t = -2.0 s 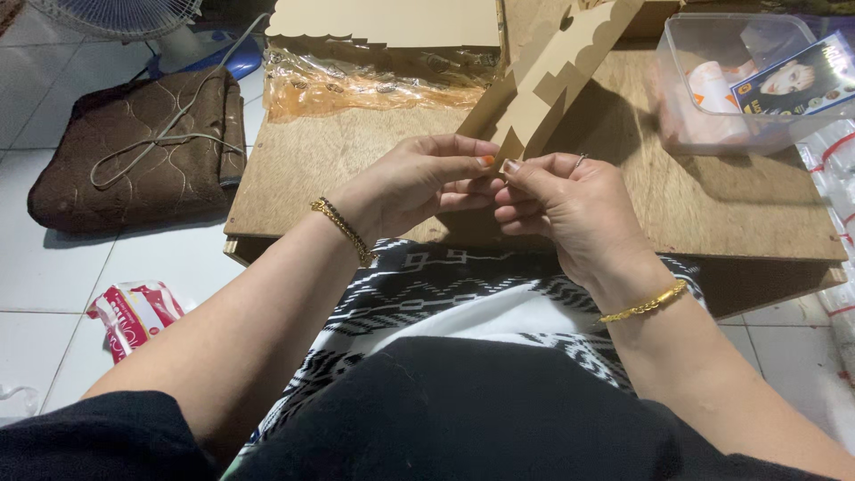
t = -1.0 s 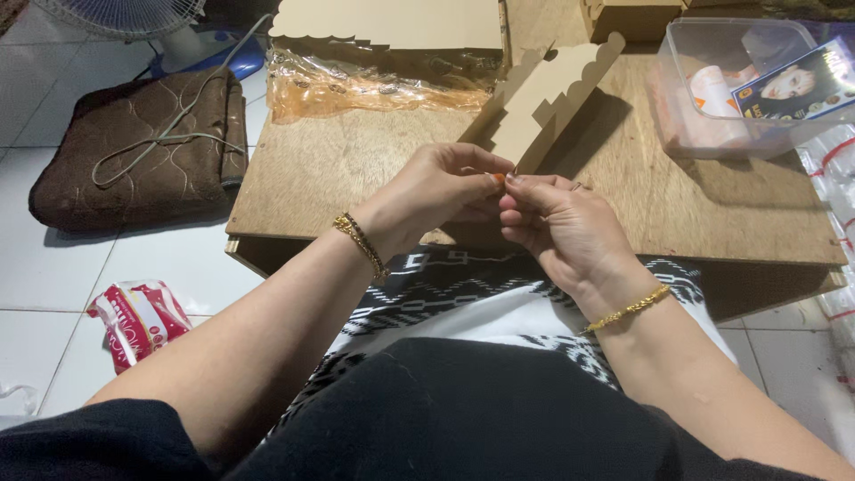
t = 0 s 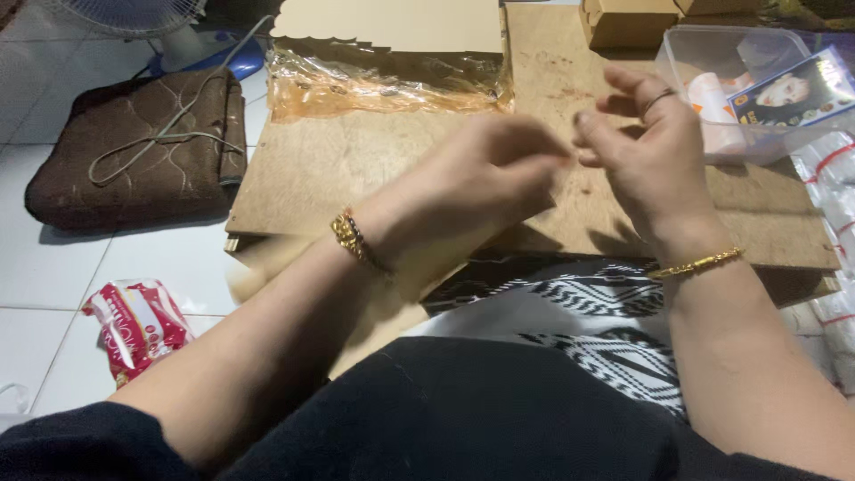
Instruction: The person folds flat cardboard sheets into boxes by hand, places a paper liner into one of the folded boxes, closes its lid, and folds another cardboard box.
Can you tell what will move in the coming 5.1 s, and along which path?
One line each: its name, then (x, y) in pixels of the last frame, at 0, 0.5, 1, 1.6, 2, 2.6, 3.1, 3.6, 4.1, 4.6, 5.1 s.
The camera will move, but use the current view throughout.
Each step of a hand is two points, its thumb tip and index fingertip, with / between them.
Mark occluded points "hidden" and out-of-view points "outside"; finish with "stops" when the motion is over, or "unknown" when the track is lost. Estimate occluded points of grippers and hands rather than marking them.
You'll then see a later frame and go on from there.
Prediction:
brown cardboard box blank with scalloped edge: (401, 283) (417, 261) (410, 261) (416, 230) (423, 240) (429, 248) (431, 258) (423, 267) (434, 243) (439, 232) (433, 155)
left hand: (555, 173)/(566, 161) (486, 171)/(495, 158) (485, 183)/(485, 173) (475, 127)/(489, 117) (483, 139)/(497, 126) (488, 158)/(497, 140) (494, 166)/(509, 147) (486, 172)/(486, 148) (444, 258)/(403, 250) (432, 266)/(423, 262) (445, 188)/(448, 199)
right hand: (579, 125)/(595, 88) (487, 176)/(502, 213) (499, 195)/(495, 214) (511, 112)/(503, 131) (507, 134)/(498, 148) (524, 152)/(521, 154) (514, 152)/(519, 149) (508, 181)/(500, 181) (480, 221)/(491, 236) (491, 221)/(490, 240) (487, 190)/(484, 192)

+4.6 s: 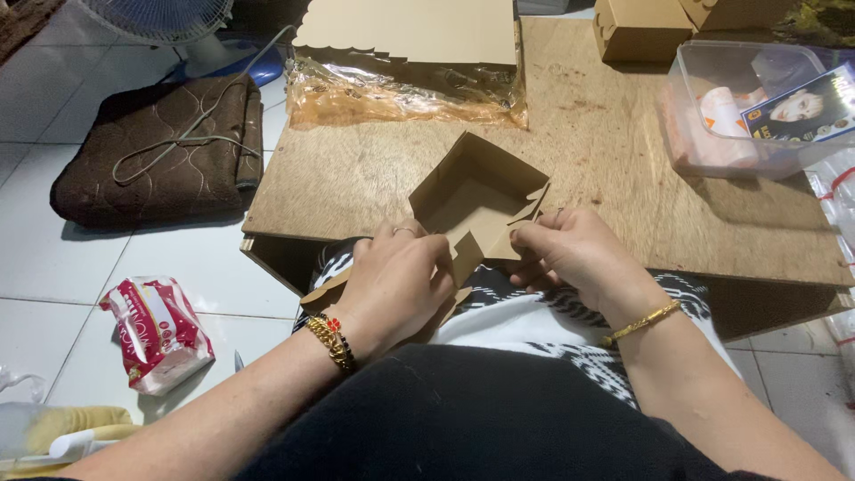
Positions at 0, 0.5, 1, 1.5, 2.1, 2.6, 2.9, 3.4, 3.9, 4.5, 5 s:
brown cardboard box blank with scalloped edge: (461, 240) (459, 164) (462, 171) (460, 170) (463, 171) (465, 168) (465, 165) (466, 171) (463, 169) (444, 180) (487, 125)
left hand: (453, 274)/(444, 270) (469, 197)/(471, 208) (475, 173)/(477, 183) (477, 171)/(478, 186) (479, 169)/(487, 177) (484, 175)/(491, 178) (485, 174)/(492, 171) (484, 169)/(489, 168) (482, 170)/(494, 165) (475, 151)/(472, 162) (426, 58)/(447, 77)
right hand: (513, 231)/(511, 251) (511, 201)/(508, 203) (522, 172)/(528, 184) (522, 175)/(521, 189) (524, 170)/(526, 183) (519, 174)/(521, 186) (522, 170)/(521, 183) (520, 169)/(521, 171) (516, 168)/(514, 173) (502, 190)/(490, 179) (515, 169)/(504, 130)

